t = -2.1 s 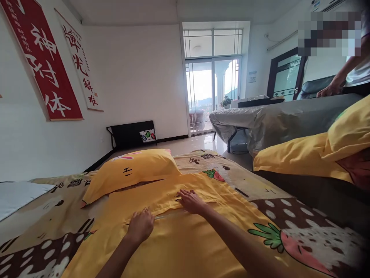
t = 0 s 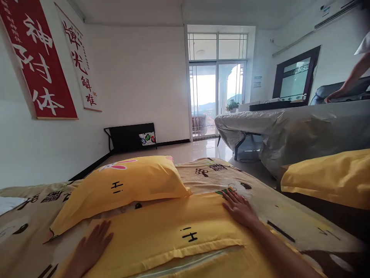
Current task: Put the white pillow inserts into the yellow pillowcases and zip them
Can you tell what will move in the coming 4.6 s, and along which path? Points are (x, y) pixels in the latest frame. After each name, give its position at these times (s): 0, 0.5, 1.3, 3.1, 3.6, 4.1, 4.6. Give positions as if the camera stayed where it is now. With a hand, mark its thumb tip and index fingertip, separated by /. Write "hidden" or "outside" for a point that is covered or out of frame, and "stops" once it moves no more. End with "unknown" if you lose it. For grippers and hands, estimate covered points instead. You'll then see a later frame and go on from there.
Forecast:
empty yellow pillowcase: (171, 249) (171, 273) outside hidden outside outside (174, 261)
left hand: (107, 240)/(110, 225) (145, 226)/(145, 214) (77, 272)/(86, 254) unknown
right hand: (221, 203)/(221, 193) (191, 215)/(186, 204) (241, 221)/(236, 208) unknown

